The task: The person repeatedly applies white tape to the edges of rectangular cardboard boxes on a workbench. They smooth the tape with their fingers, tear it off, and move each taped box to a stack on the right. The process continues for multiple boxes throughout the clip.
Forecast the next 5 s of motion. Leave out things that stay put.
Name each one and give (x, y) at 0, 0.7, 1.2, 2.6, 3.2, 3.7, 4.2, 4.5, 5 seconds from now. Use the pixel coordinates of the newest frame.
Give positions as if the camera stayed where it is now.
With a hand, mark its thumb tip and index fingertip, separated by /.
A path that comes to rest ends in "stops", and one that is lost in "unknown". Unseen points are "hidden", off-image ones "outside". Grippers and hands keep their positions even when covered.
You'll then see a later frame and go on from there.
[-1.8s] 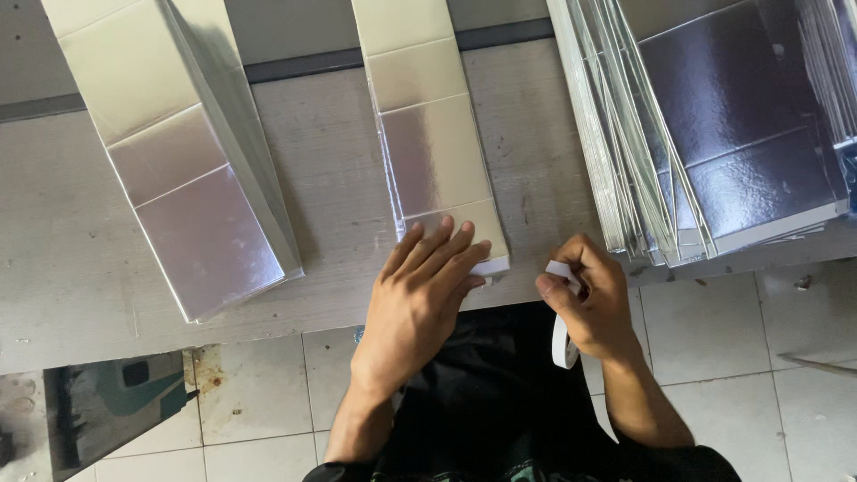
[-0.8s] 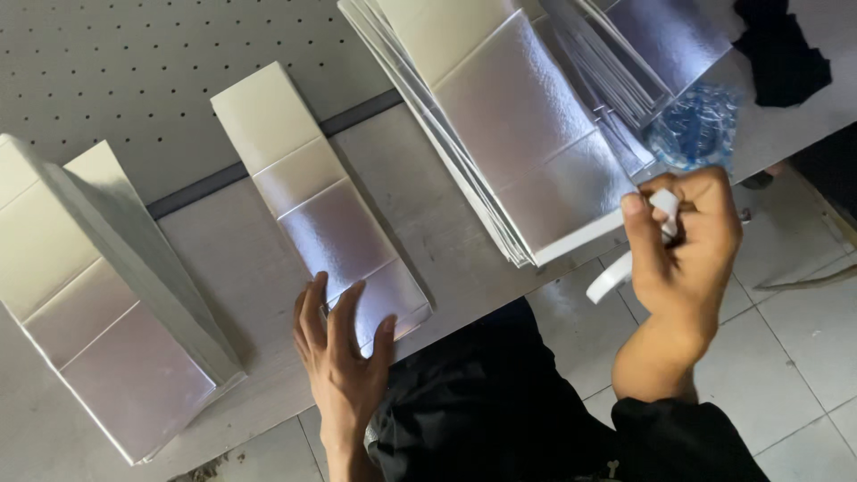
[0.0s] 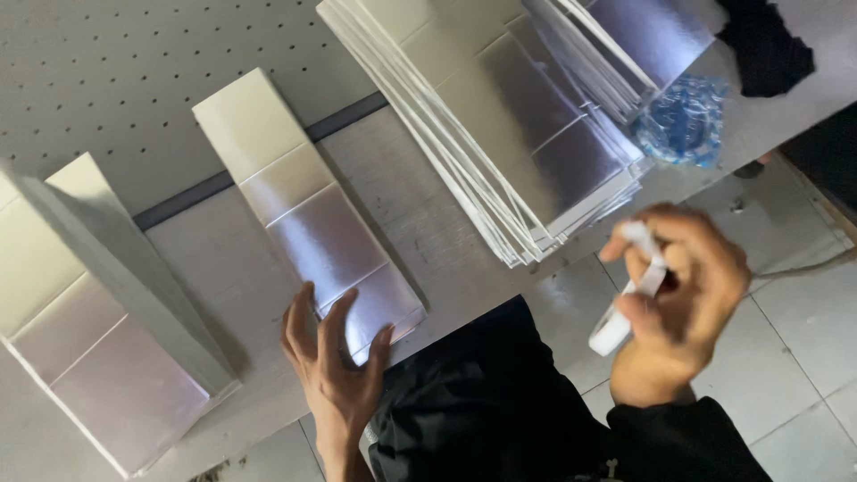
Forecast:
white tape roll: (627, 311) (393, 374) (377, 368) (434, 324) (441, 324) (441, 324) (446, 326) (447, 327) (450, 333)
left hand: (387, 328)/(354, 296) (367, 353)/(330, 326) (351, 372)/(327, 327) (332, 360)/(321, 328) (332, 358)/(324, 327) (332, 358)/(324, 327) (383, 328)/(335, 326) (335, 346)/(334, 329) (389, 328)/(378, 273)
right hand: (621, 298)/(624, 234) (373, 357)/(383, 365) (339, 345)/(356, 349) (396, 309)/(415, 302) (398, 313)/(424, 308) (398, 313)/(426, 307) (400, 315)/(428, 311) (399, 315)/(427, 311) (406, 293)/(428, 314)

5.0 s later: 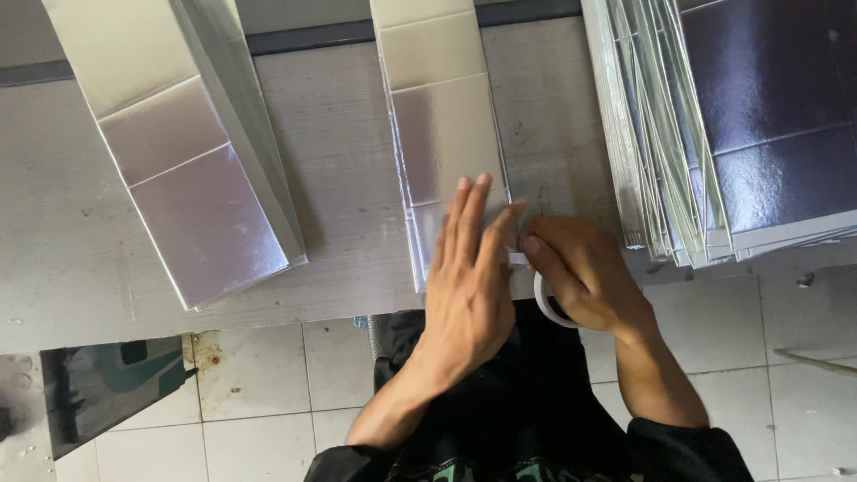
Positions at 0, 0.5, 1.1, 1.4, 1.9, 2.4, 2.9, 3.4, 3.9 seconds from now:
white tape roll: (556, 297) (553, 287) (584, 341) (572, 332) (556, 322) (693, 345) (840, 282) (855, 379) (506, 326)
flat silver cardboard box: (441, 94) (441, 94) (441, 94) (441, 94) (440, 92) (565, 48) (735, 31) (765, 8) (765, 8)
left hand: (497, 266)/(519, 205) (505, 249)/(514, 186) (543, 291)/(529, 217) (485, 272)/(488, 230) (502, 278)/(493, 254) (496, 290)/(477, 227) (481, 282)/(473, 241) (487, 282)/(466, 231) (459, 291)/(432, 242)
right hand: (526, 236)/(534, 268) (519, 285)/(532, 265) (590, 332)/(598, 328) (557, 296)/(580, 301) (532, 278)/(558, 266) (711, 294)/(761, 319) outside outside (497, 295)/(489, 300)

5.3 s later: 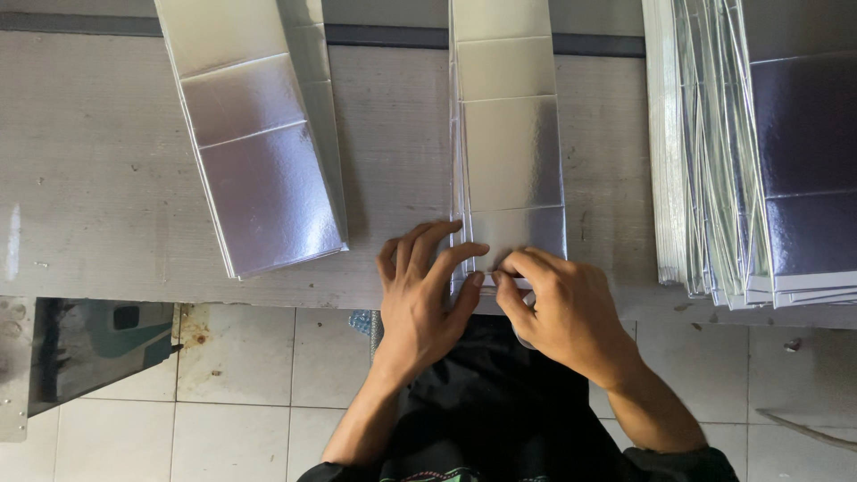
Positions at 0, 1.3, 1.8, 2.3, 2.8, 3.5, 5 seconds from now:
white tape roll: (528, 319) (595, 304) (591, 309) (585, 316) (577, 321) (610, 349) outside
left hand: (477, 276)/(485, 248) (483, 275)/(487, 249) (532, 266)/(508, 227) (484, 262)/(477, 214) (550, 266)/(550, 208) (531, 294)/(552, 230) (535, 287)/(527, 236)
right hand: (493, 274)/(507, 288) (561, 275)/(580, 278) (553, 276)/(574, 279) (561, 262)/(561, 282) (564, 255)/(564, 285) (591, 322)/(618, 315) outside

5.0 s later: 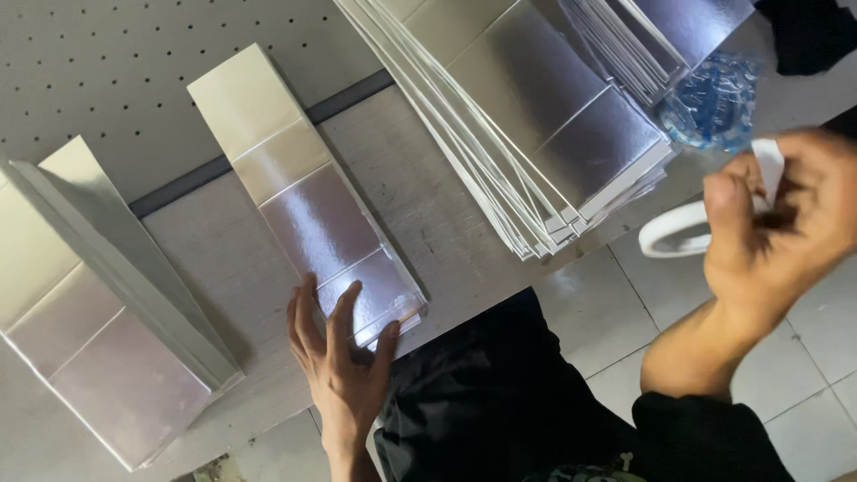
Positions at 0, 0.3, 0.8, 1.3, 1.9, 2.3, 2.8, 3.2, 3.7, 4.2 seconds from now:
white tape roll: (696, 228) (549, 332) (374, 368) (395, 359) (397, 355) (423, 338) (455, 316) stops
left hand: (395, 323)/(358, 288) (382, 334)/(340, 297) (345, 354)/(323, 327) (347, 365)/(333, 324) (333, 348)/(329, 322) (348, 343)/(335, 320) (335, 348)/(331, 326) (345, 343)/(340, 318) stops
right hand: (725, 164)/(762, 156) (551, 377)/(544, 281) (356, 348)/(378, 358) (356, 335)/(371, 340) (355, 334)/(373, 337) (352, 334)/(369, 326) (422, 317)/(431, 292) (422, 303)/(436, 299) (412, 300)/(437, 298) (408, 300)/(436, 301)

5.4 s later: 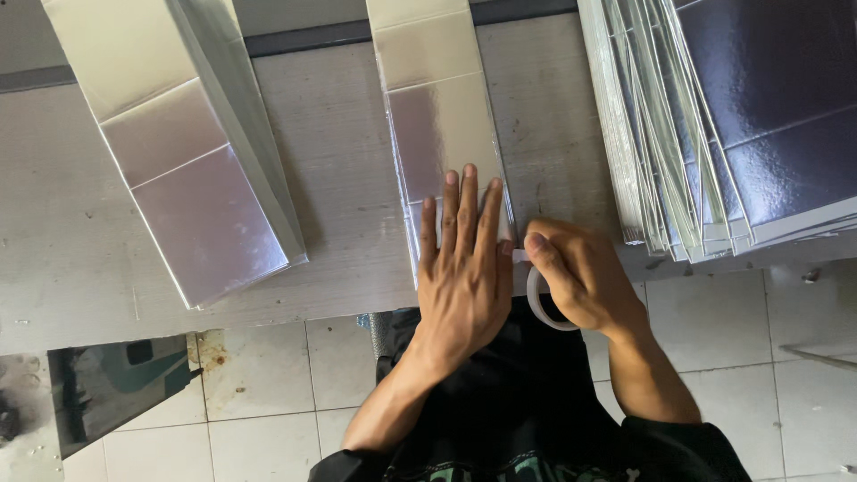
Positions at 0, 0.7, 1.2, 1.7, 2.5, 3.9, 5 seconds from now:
white tape roll: (552, 295) (572, 315) (562, 316) (748, 337) (820, 343) (469, 302) (523, 292)
flat silver cardboard box: (438, 94) (438, 94) (444, 91) (633, 39) (757, 14) stops
left hand: (507, 244)/(498, 182) (538, 276)/(517, 195) (516, 271)/(515, 229) (442, 249)/(427, 220) (451, 257)/(435, 218) (411, 269)/(425, 251) (427, 272)/(426, 252)
right hand: (529, 236)/(532, 272) (575, 272)/(568, 291) (525, 261)/(552, 252) (821, 283)/outside outside (445, 265)/(456, 272) (487, 272)/(508, 263)

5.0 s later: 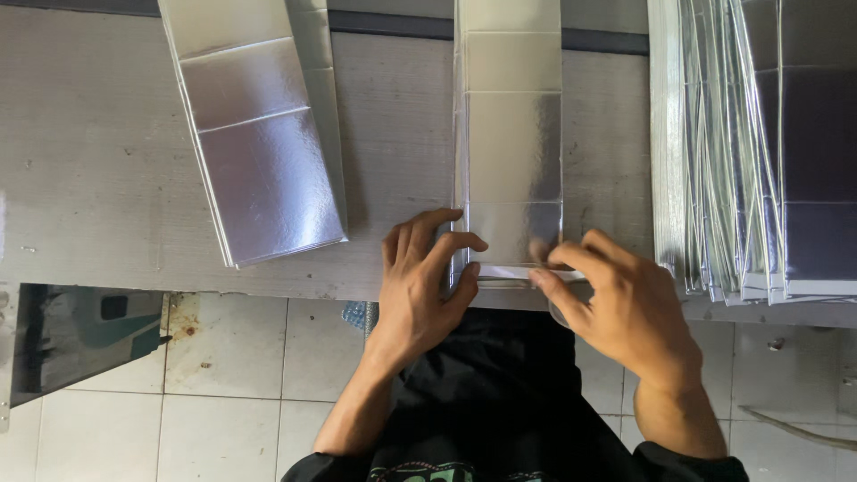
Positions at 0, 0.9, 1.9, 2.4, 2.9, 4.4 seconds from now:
white tape roll: (565, 303) (591, 306) (591, 314) (584, 316) (683, 375) outside
left hand: (473, 268)/(479, 248) (475, 268)/(483, 249) (471, 266)/(487, 246) (540, 260)/(563, 203) (569, 263)/(564, 203) (528, 278)/(531, 239)
right hand: (534, 278)/(552, 273) (551, 267)/(577, 281) (557, 265)/(576, 283) (568, 254)/(555, 278) (786, 481)/(688, 401) outside

